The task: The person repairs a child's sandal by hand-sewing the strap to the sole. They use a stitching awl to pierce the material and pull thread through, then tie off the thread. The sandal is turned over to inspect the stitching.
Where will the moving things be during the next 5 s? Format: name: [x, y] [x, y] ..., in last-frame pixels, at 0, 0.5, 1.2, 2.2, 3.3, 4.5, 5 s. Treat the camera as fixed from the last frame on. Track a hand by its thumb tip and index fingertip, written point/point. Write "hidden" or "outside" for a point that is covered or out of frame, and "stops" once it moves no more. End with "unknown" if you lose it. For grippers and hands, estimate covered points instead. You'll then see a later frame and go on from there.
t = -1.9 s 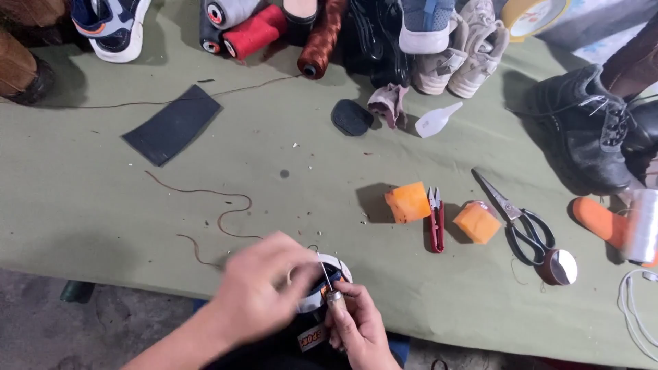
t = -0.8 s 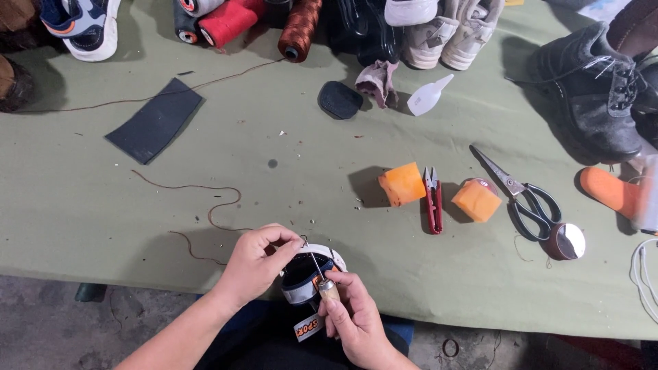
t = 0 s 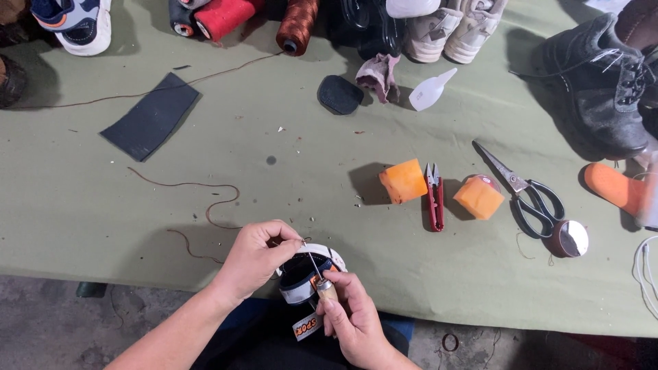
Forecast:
left hand: [297, 242]/[299, 252] [298, 235]/[304, 233] [315, 255]/[326, 245] [318, 251]/[321, 242] [306, 241]/[304, 250] [317, 250]/[314, 244] [312, 248]/[309, 247]

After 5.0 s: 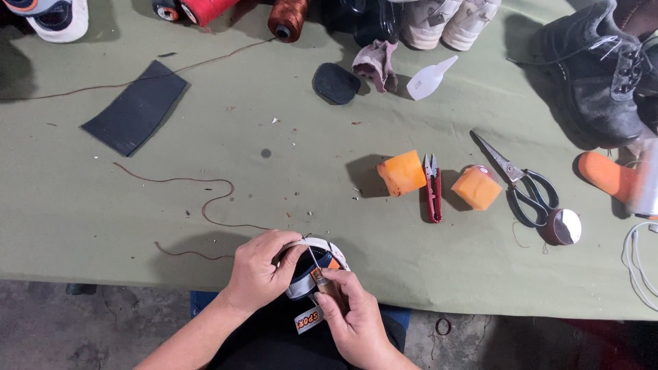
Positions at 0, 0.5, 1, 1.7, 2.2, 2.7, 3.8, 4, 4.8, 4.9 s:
left hand: [303, 244]/[299, 242] [303, 245]/[302, 243] [295, 244]/[296, 236] [298, 234]/[301, 241] [295, 231]/[295, 241] [308, 251]/[307, 228] [300, 248]/[300, 241] [300, 246]/[300, 239] [302, 241]/[304, 243] [303, 241]/[306, 244]

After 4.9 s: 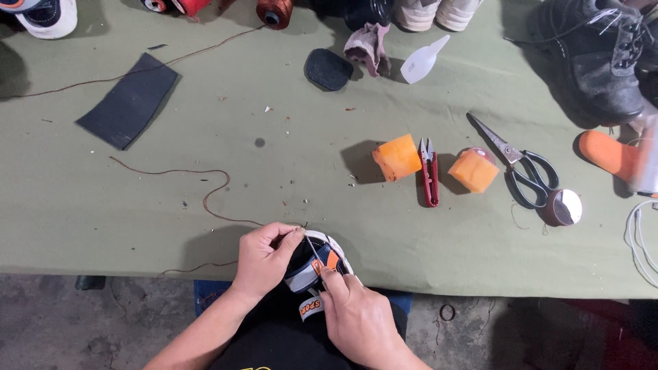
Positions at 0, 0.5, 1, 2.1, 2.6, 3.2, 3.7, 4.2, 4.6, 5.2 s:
child's navy, white and orange sandal: [306, 272] [314, 262] [310, 260] [306, 271] [308, 275] [306, 276] [306, 283] [308, 284] [308, 277] [311, 272]
wooden-handled stitching awl: [324, 273] [344, 297] [338, 301] [308, 293] [324, 289] [363, 274] [378, 251] stops
length of brown sewing thread: [216, 190] [238, 200] [235, 194] [230, 197] [231, 197] [230, 197] [229, 197] [229, 199] [234, 204] [236, 198]
left hand: [300, 232]/[303, 234] [296, 223]/[302, 223] [292, 217]/[301, 201] [295, 226]/[297, 223] [294, 227]/[296, 227] [284, 223]/[287, 228] [286, 246]/[287, 235] [292, 251]/[299, 234] [257, 263]/[262, 241] [268, 266]/[264, 238]
right hand: [324, 294]/[326, 272] [343, 299]/[341, 279] [337, 285]/[333, 268] [326, 283]/[323, 261] [339, 282]/[334, 260] [363, 266]/[362, 244] [301, 239]/[296, 220] [299, 231]/[297, 223] [324, 245]/[322, 235] [325, 246]/[321, 238]

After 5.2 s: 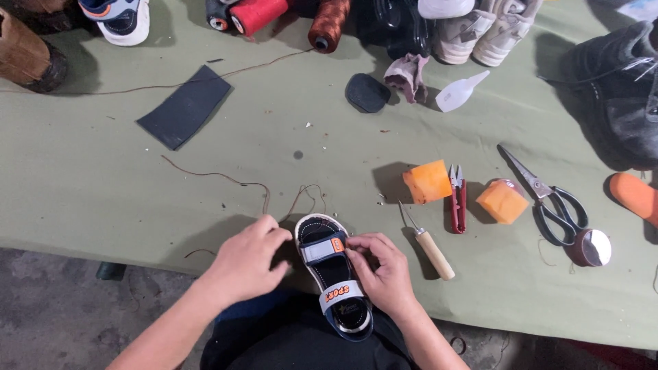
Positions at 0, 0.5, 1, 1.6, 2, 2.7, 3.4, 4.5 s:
length of brown sewing thread: [267, 197] [266, 191] [264, 181] [265, 185] [265, 185] [266, 186] stops
left hand: [290, 266]/[288, 239] [272, 215]/[266, 228] [300, 202]/[300, 206] [315, 212]/[314, 217] [313, 220]/[318, 218] [313, 227]/[320, 221] [320, 230]/[319, 225] [313, 224]/[316, 220]
right hand: [349, 252]/[346, 243] [342, 258]/[339, 245] [341, 257]/[338, 245] [341, 257]/[338, 245] [341, 258]/[339, 244] [337, 227]/[331, 223] [337, 229]/[331, 223] [331, 228]/[324, 223]

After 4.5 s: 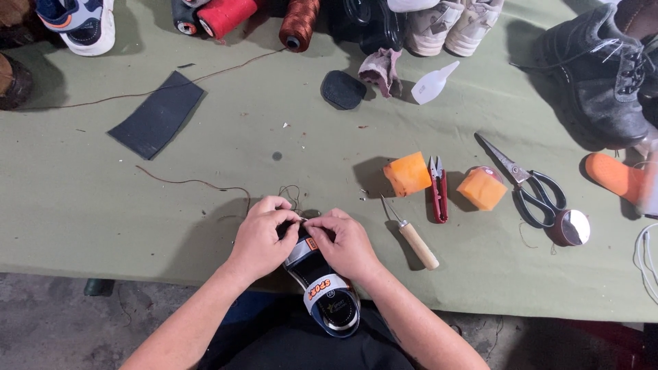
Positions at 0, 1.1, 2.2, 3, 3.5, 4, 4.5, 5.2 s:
child's navy, white and orange sandal: [321, 276] [319, 277] [316, 277] [321, 287] [321, 290] [316, 287] [313, 279] [307, 257]
length of brown sewing thread: [248, 193] [249, 193] [249, 195] [254, 209] [249, 211] [245, 208] [245, 204] [246, 200]
left hand: [294, 228]/[297, 224] [289, 229]/[291, 227] [262, 235]/[267, 240] [224, 208]/[231, 213] [223, 231]/[220, 238] [233, 227]/[229, 233] [234, 226]/[231, 232] [225, 215]/[222, 215]
right hand: [312, 231]/[306, 226] [309, 230]/[301, 220] [317, 228]/[313, 222] [297, 251]/[312, 224] [302, 253]/[314, 232] [301, 250]/[312, 232] [303, 244]/[310, 230] [315, 232]/[314, 227]

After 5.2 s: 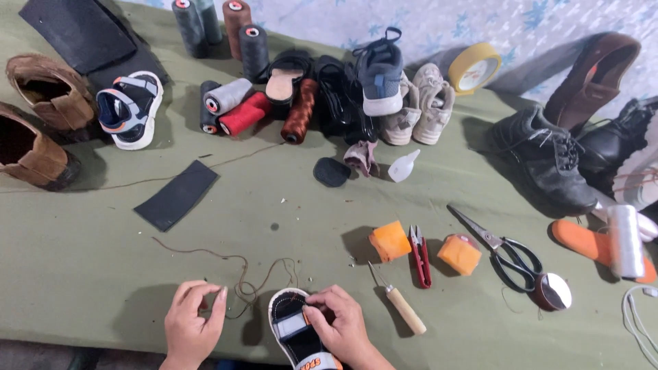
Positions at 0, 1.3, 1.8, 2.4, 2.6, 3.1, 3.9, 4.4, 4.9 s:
child's navy, white and orange sandal: [299, 335] [309, 367] stops
left hand: [223, 293]/[220, 293] [280, 328]/[280, 315] [275, 319]/[276, 318] [268, 312]/[263, 322] [275, 322]/[270, 315] [270, 301]/[271, 307] [276, 290]/[278, 296] [272, 285]/[276, 287] [284, 297]/[285, 300]

